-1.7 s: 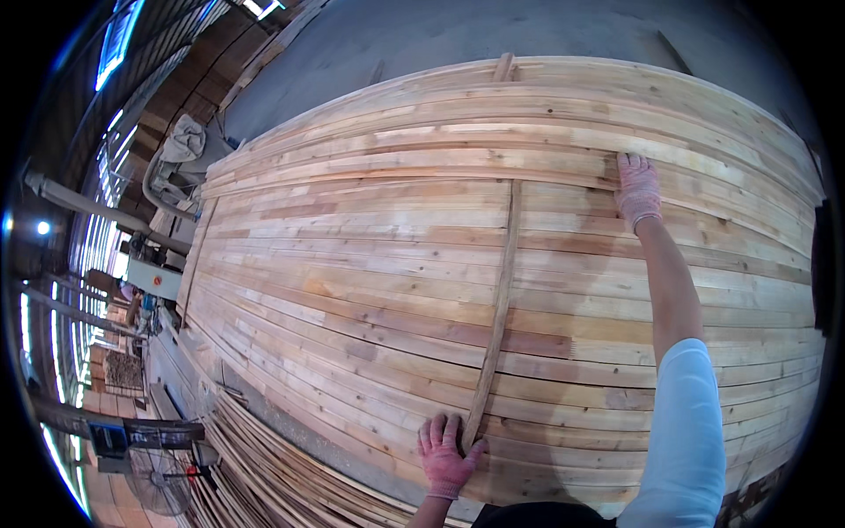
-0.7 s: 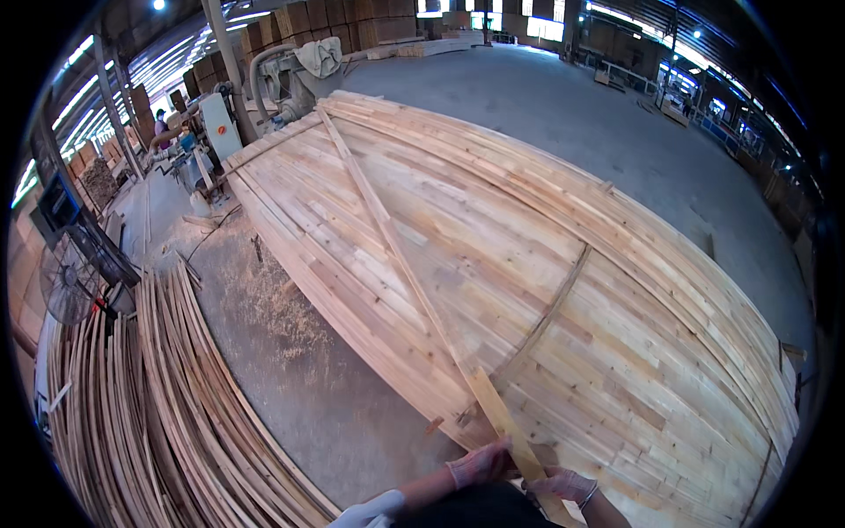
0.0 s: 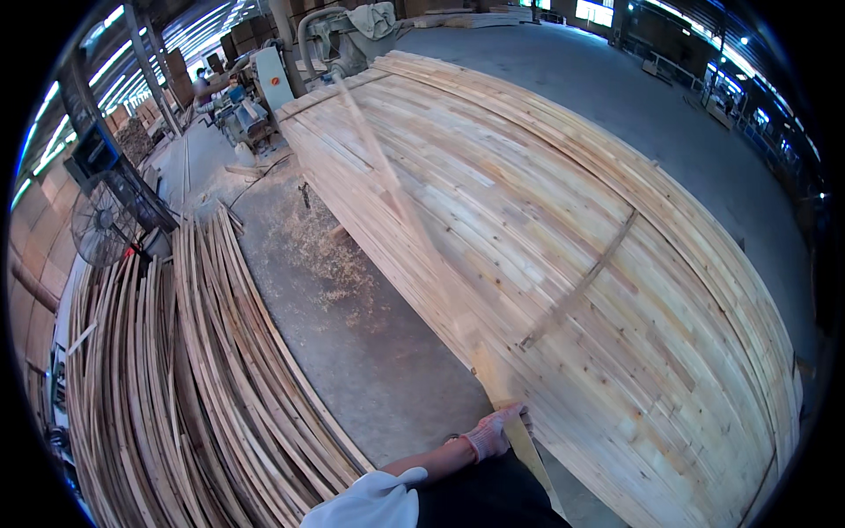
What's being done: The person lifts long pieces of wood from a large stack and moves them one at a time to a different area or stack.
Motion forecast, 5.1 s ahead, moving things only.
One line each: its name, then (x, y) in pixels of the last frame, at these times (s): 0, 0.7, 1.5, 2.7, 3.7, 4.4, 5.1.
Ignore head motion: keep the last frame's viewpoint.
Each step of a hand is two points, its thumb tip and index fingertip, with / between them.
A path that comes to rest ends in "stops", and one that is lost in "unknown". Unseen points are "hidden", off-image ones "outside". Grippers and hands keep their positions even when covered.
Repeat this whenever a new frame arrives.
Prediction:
long pale wooden strip: (473, 343) (457, 378) (425, 297) (423, 305) (276, 127) stops
long pale wooden strip: hidden hidden hidden hidden (666, 218) (644, 216) (558, 243)
left hand: (519, 404)/(525, 410) (495, 406)/(502, 409) (415, 284)/(420, 287) (416, 325)/(427, 333) (538, 306)/(532, 295) (570, 327)/(560, 291) (584, 356)/(581, 361)
right hand: outside (583, 526)/(594, 514) (638, 505)/(639, 517) (561, 437)/(562, 444) (638, 319)/(640, 316) (684, 272)/(684, 273) (622, 391)/(616, 389)

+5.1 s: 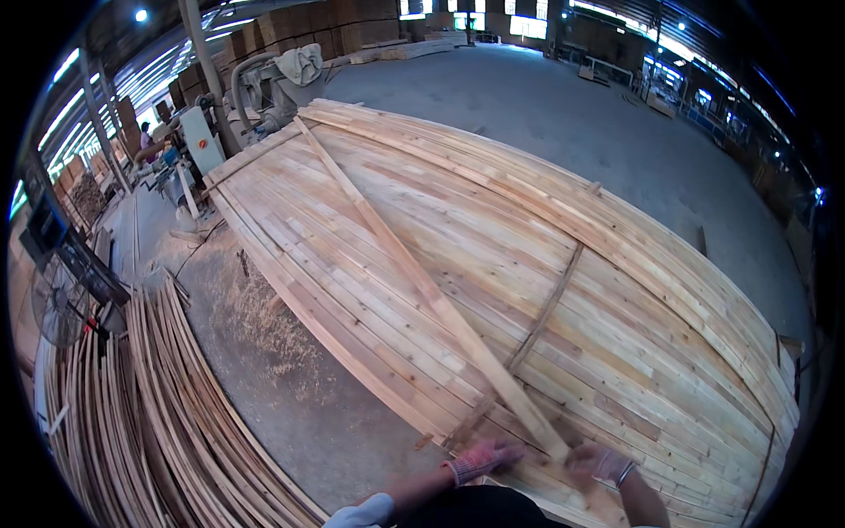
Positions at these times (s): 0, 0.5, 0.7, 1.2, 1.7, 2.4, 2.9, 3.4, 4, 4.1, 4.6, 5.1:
long pale wooden strip: (469, 341) (391, 411) (381, 425) (380, 477) (409, 509) (372, 489) (273, 400) (315, 416) (332, 428) (336, 428) (363, 427) (292, 255)
left hand: (518, 444)/(519, 443) (466, 463)/(480, 468) (455, 475)/(469, 479) (459, 505)/(470, 505) (455, 504)/(465, 504) (477, 521)/(484, 512) (308, 356)/(319, 359) (374, 464)/(396, 456) (331, 416)/(344, 417) (327, 419)/(348, 421) (362, 415)/(372, 424) (459, 376)/(447, 350)
right hand: (568, 467)/(564, 461) outside outside outside outside outside outside (457, 484)/(467, 487) (486, 508)/(496, 511) (469, 505)/(476, 501) (444, 459)/(450, 445) (597, 348)/(607, 335)

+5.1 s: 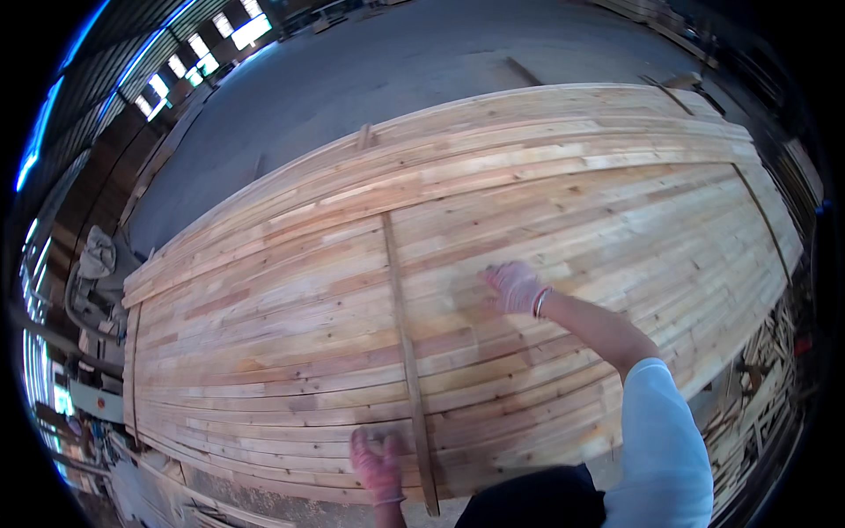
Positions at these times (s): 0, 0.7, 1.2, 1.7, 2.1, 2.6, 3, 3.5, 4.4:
long pale wooden strip: (422, 194) (361, 211) (353, 244) (359, 347) (364, 486) outside outside outside outside
left hand: (390, 445)/(361, 434) (433, 421)/(395, 409) (432, 414)/(394, 403) (429, 407)/(391, 398) (428, 467)/(434, 459) (422, 516)/(434, 510) outside outside/(449, 520) outside/(312, 526)
right hand: (486, 304)/(487, 277) (465, 201)/(469, 178) (490, 219)/(490, 198) (519, 325)/(513, 314) (529, 497)/(525, 472) (633, 498)/(642, 476) (659, 478)/(667, 456) (638, 481)/(638, 458) (685, 468)/(690, 463)

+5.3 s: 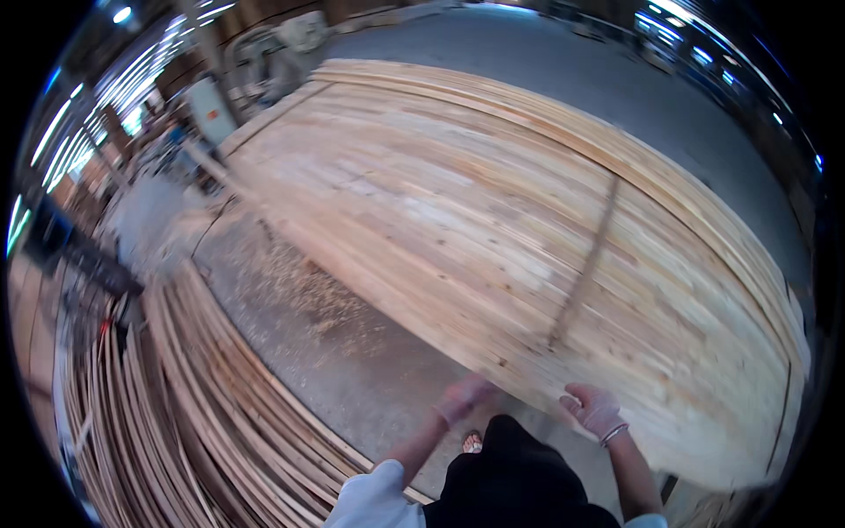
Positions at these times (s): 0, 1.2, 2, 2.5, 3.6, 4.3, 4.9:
long pale wooden strip: (383, 297) (341, 209) (341, 209) hidden hidden hidden hidden
long pale wooden strip: hidden (664, 181) (653, 167) (640, 170) (551, 284) (480, 373) (519, 418)
long pale wooden strip: hidden hidden (623, 186) (604, 198) (597, 242) stops
left hand: (485, 375)/(493, 378) (419, 313)/(417, 312) (584, 300)/(568, 271) (591, 293)/(574, 267) (550, 315)/(560, 325) (514, 384)/(523, 392) (505, 407)/(514, 406)
right hand: (564, 400)/(571, 391) (623, 332)/(619, 323) (675, 220)/(677, 207) (667, 246)/(671, 238) (634, 448)/(634, 439) outside/(646, 527) (656, 493)/(663, 492)

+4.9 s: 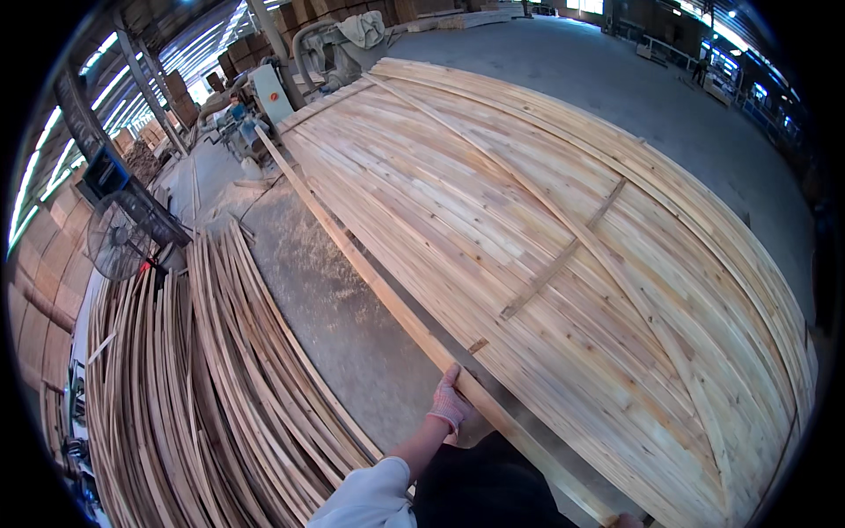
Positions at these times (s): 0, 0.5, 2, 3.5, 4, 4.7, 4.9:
long pale wooden strip: (436, 354) (459, 371) (378, 243) hidden (292, 127) stops
long pale wooden strip: (581, 234) (581, 234) (581, 234) (611, 295) (520, 286) (443, 291) (435, 310)
left hand: (456, 368)/(466, 371) (506, 428)/(512, 432) (445, 343)/(455, 344) (405, 292)/(416, 302) (434, 326)/(441, 338) (466, 327)/(477, 337) (462, 339)/(472, 347)
right hand: (605, 518)/(614, 521) (553, 469)/(563, 452) (436, 333)/(448, 322) (664, 355)/(667, 353) (585, 426)/(590, 425) outside outside

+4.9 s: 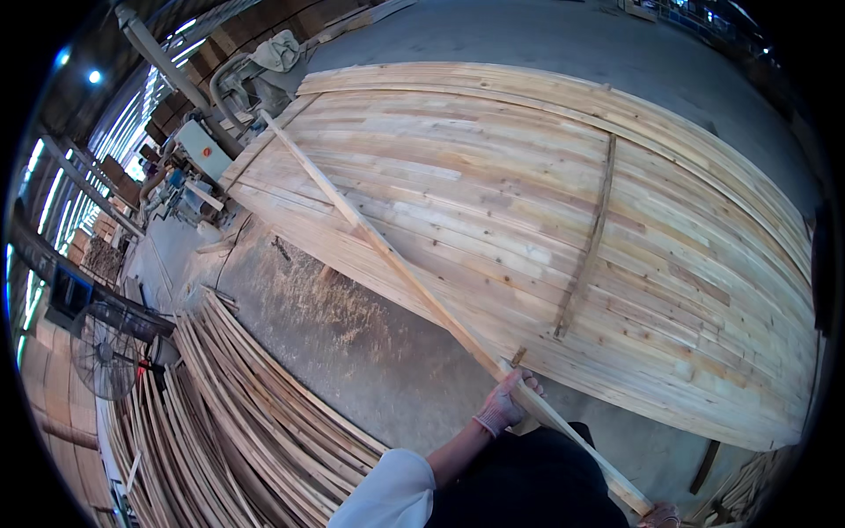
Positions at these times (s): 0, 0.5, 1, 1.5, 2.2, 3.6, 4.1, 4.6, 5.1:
long pale wooden strip: (469, 343) (495, 399) (541, 423) (557, 435) (414, 331) (462, 343) (334, 256) (335, 148) hidden
left hand: (517, 371)/(528, 374) (532, 411)/(541, 403) (561, 423)/(562, 422) (581, 434)/(584, 431) (414, 309)/(421, 308) (450, 367)/(472, 368) (391, 330)/(406, 335) (543, 247)/(535, 239) (590, 273)/(571, 244)
right hand: (638, 524)/(648, 517) (671, 493)/(674, 493) (645, 470)/(650, 463) (662, 449)/(667, 437) (712, 415)/(710, 424) (553, 399)/(555, 402) (590, 336)/(595, 324) (658, 278)/(665, 266) (674, 188)/(677, 183)

